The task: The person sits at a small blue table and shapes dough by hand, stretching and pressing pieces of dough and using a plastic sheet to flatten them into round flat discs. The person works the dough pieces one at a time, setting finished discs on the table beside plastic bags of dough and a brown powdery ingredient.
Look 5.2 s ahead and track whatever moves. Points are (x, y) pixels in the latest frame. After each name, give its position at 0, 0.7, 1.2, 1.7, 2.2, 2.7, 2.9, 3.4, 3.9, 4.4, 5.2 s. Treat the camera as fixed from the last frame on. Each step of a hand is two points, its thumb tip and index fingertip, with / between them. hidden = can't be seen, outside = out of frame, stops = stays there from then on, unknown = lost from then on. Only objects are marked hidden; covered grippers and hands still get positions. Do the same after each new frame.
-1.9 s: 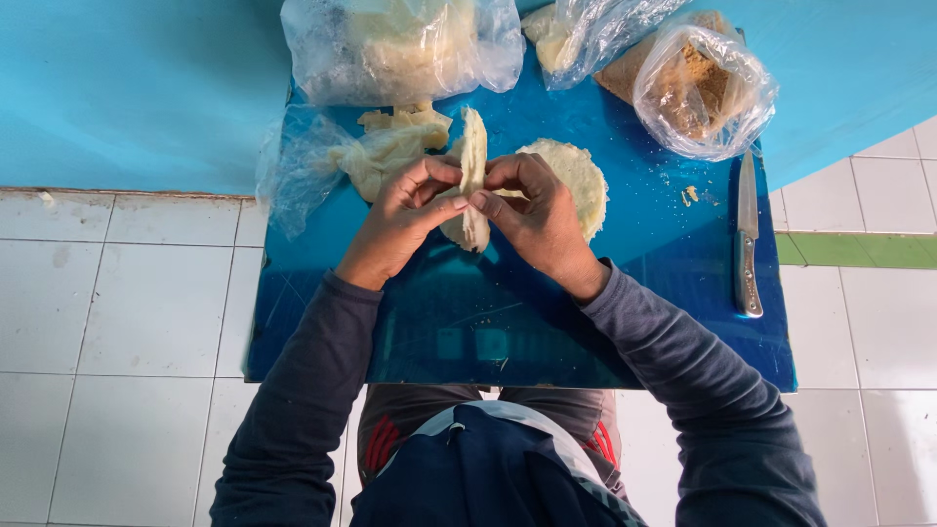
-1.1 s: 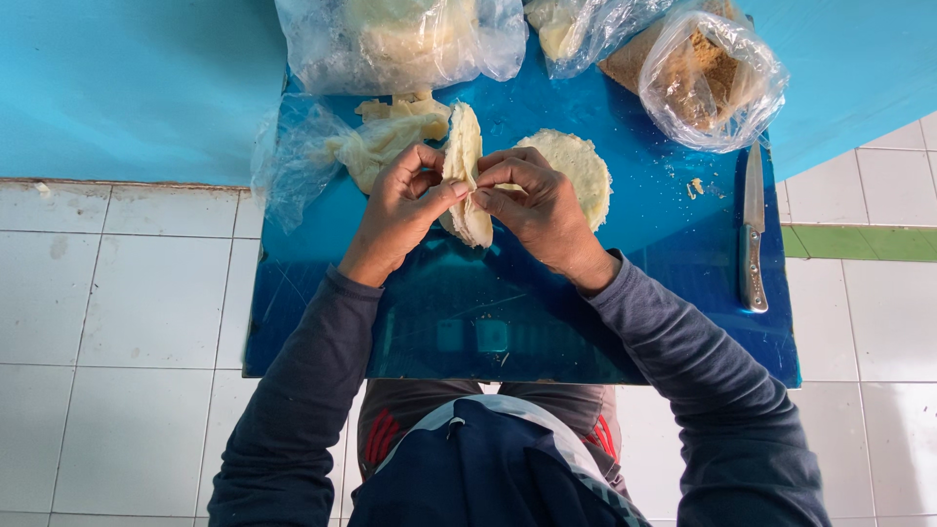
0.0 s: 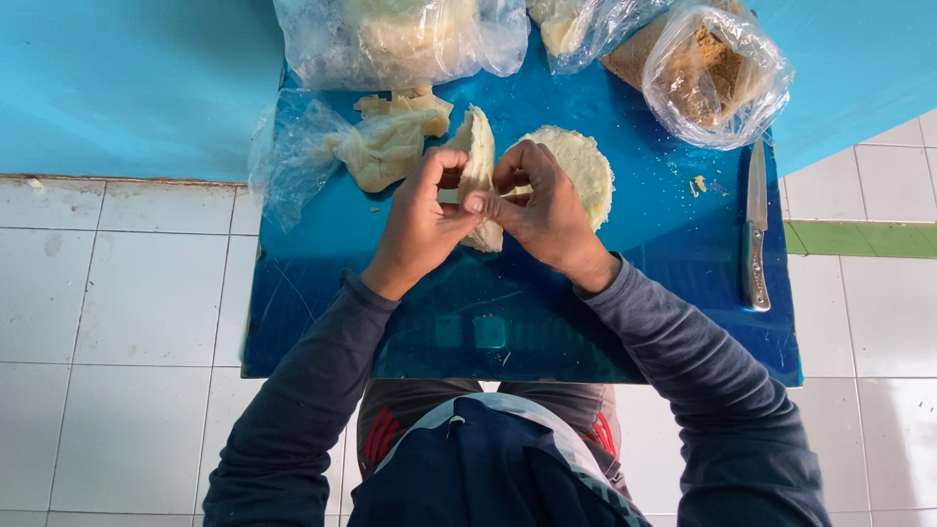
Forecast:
stack of round dough wrappers: (476, 176) (460, 184) (454, 185) (454, 186) (445, 172) (460, 180) (463, 194) (471, 201) (446, 191) (401, 126) (401, 138)
thin round dough wrapper: hidden hidden (482, 214) (486, 196) (502, 193) (498, 204) (501, 213) (509, 212) (519, 202) (541, 146) (556, 165)
left hand: (490, 207)/(471, 161) (484, 190)/(455, 149) (454, 194)/(448, 156) (456, 193)/(447, 159) (434, 169)/(416, 147) (458, 188)/(439, 158) (474, 204)/(435, 151) (474, 204)/(466, 160) (443, 166)/(433, 164) (337, 92)/(344, 77) (364, 86)/(365, 77)
right hand: (477, 194)/(502, 183) (482, 190)/(493, 169) (496, 193)/(475, 191) (483, 181)/(511, 171) (510, 156)/(512, 152) (486, 173)/(499, 152) (487, 184)/(498, 173) (492, 175)/(508, 165) (500, 173)/(529, 177) (591, 95)/(582, 106) (550, 189)/(544, 172)

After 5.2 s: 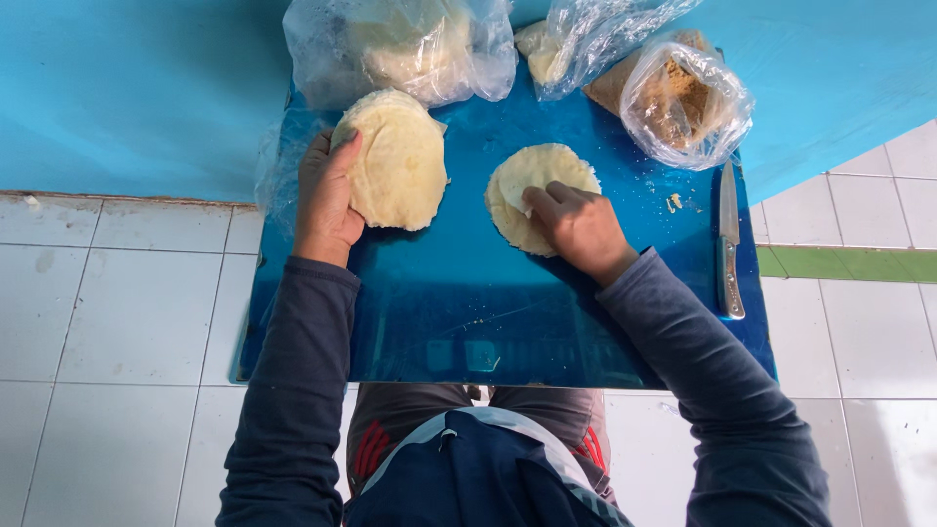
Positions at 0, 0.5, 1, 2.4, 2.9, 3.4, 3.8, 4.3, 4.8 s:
stack of round dough wrappers: (392, 161) (394, 164) (427, 160) (433, 153) (451, 148) (454, 151) (466, 154) (464, 147) (470, 147)
left hand: (358, 112)/(360, 104) (361, 120)/(363, 117) (393, 133)/(410, 114) (438, 177)/(433, 128) (459, 193)/(456, 144) (461, 203)/(459, 159) (460, 202)/(466, 162) (446, 190)/(458, 161) (460, 194)/(464, 148)
right hand: (533, 212)/(528, 196) (505, 236)/(510, 213) (443, 240)/(450, 193) (471, 202)/(472, 191) (466, 207)/(467, 191) (468, 203)/(464, 197) (476, 199)/(470, 194) (461, 222)/(462, 183) (466, 215)/(471, 188)

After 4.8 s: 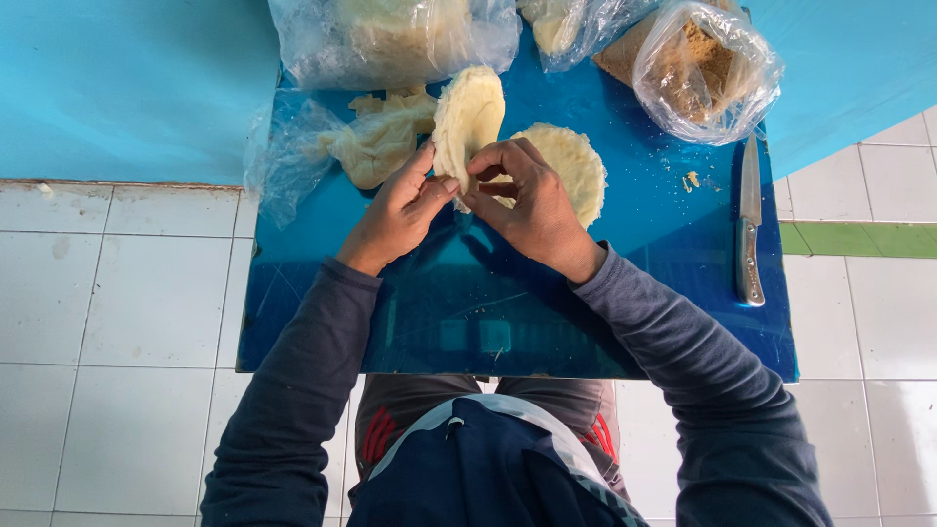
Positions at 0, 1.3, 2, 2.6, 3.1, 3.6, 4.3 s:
stack of round dough wrappers: (470, 126) (450, 127) (458, 129) (471, 133) (465, 132) (458, 134) (459, 150)
left hand: (460, 176)/(465, 128) (460, 172)/(444, 167) (465, 189)/(459, 180) (464, 195)/(460, 186) (461, 192)/(449, 185) (456, 179)/(434, 172) (447, 179)/(412, 144)
right hand: (467, 198)/(472, 170) (468, 207)/(469, 182) (475, 191)/(477, 176) (481, 194)/(480, 183) (485, 192)/(480, 183) (488, 188)/(481, 179) (479, 176)/(493, 172)

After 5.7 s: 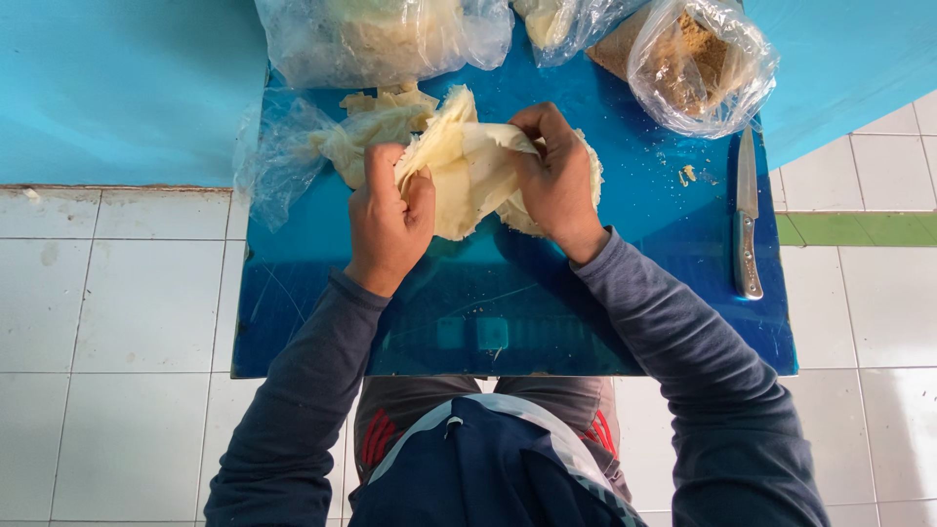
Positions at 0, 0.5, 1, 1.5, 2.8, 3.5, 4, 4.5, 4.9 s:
stack of round dough wrappers: (436, 158) (433, 152) (389, 140) (359, 119) (382, 128) (415, 130) (425, 125) (436, 113) (443, 116)
thin round dough wrapper: (493, 164) (477, 177) (493, 160) (579, 131) (542, 165) (554, 164) stops
left hand: (421, 170)/(405, 153) (417, 169)/(405, 135) (352, 135)/(332, 103) (314, 100)/(293, 71) (348, 111)/(327, 87) (388, 108)/(373, 71) (395, 106)/(393, 75) (451, 157)/(412, 74) (454, 164)/(421, 78)
right hand: (518, 149)/(514, 131) (484, 164)/(487, 135) (512, 125)/(510, 126) (613, 82)/(600, 77) (528, 221)/(528, 201) (458, 225)/(466, 182) (458, 180)/(455, 173) (477, 166)/(472, 157) (461, 171)/(463, 160)

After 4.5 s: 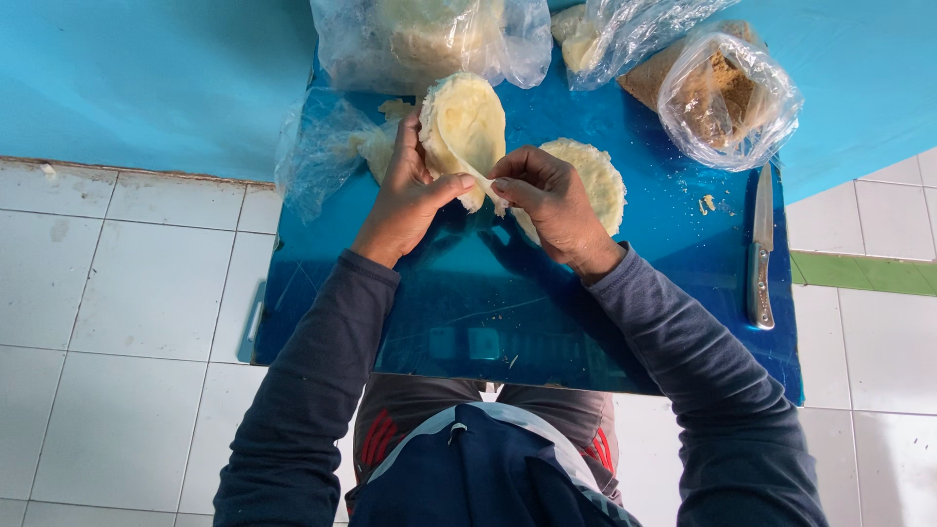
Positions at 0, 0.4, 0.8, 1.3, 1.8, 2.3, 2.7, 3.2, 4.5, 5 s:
stack of round dough wrappers: (464, 129) (471, 132) (475, 133) (473, 137) (478, 143) (481, 145) (474, 147) (477, 149) (482, 164) (479, 167)
left hand: (476, 173)/(443, 89) (477, 180)/(452, 94) (478, 179)/(459, 94) (475, 167)/(464, 106) (478, 174)/(464, 120) (487, 180)/(465, 120) (477, 172)/(437, 144) (464, 167)/(446, 165) (480, 187)/(465, 179) (465, 176)/(457, 169)
right hand: (498, 183)/(494, 174) (484, 187)/(485, 176) (491, 181)/(484, 178) (514, 157)/(508, 162) (483, 188)/(499, 176) (507, 170)/(507, 157) (497, 195)/(493, 173) (510, 171)/(513, 165) (501, 178)/(505, 158) (503, 182)/(507, 169)

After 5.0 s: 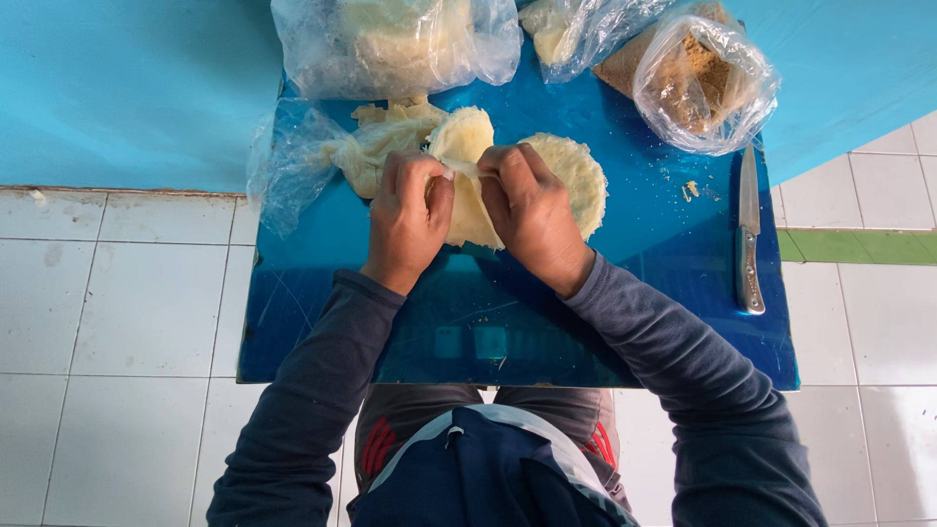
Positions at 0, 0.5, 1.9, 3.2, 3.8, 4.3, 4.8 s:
stack of round dough wrappers: (461, 164) (461, 167) (468, 175) (465, 181) (457, 184) (448, 202) (445, 217)
thin round dough wrapper: (471, 187) (477, 180) (477, 192) (480, 196) (487, 188) (523, 198) (517, 209)
left hand: (448, 174)/(439, 167) (446, 175)/(428, 162) (456, 179)/(447, 176) (455, 177)/(447, 169) (463, 180)/(463, 157) (462, 203)/(464, 173) (455, 199)/(460, 182)
right hand: (486, 177)/(488, 164) (468, 187)/(480, 160) (490, 172)/(488, 157) (483, 188)/(482, 158) (480, 157)/(482, 148) (533, 157)/(532, 127) (496, 200)/(497, 166)

